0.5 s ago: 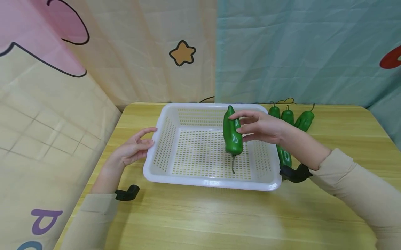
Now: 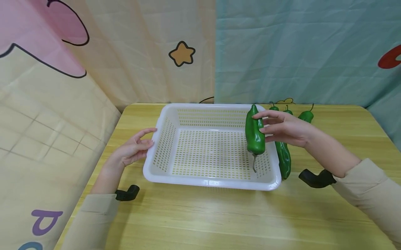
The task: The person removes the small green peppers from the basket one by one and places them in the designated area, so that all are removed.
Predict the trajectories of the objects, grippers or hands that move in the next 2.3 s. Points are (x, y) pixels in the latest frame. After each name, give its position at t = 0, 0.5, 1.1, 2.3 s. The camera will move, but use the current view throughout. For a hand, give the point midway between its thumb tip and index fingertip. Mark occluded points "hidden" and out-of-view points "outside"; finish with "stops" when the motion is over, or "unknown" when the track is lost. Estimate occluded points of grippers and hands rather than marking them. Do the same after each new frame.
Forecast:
green pepper: (254, 132) (273, 135) (292, 144) hidden
right hand: (256, 124) (276, 128) (298, 137) unknown

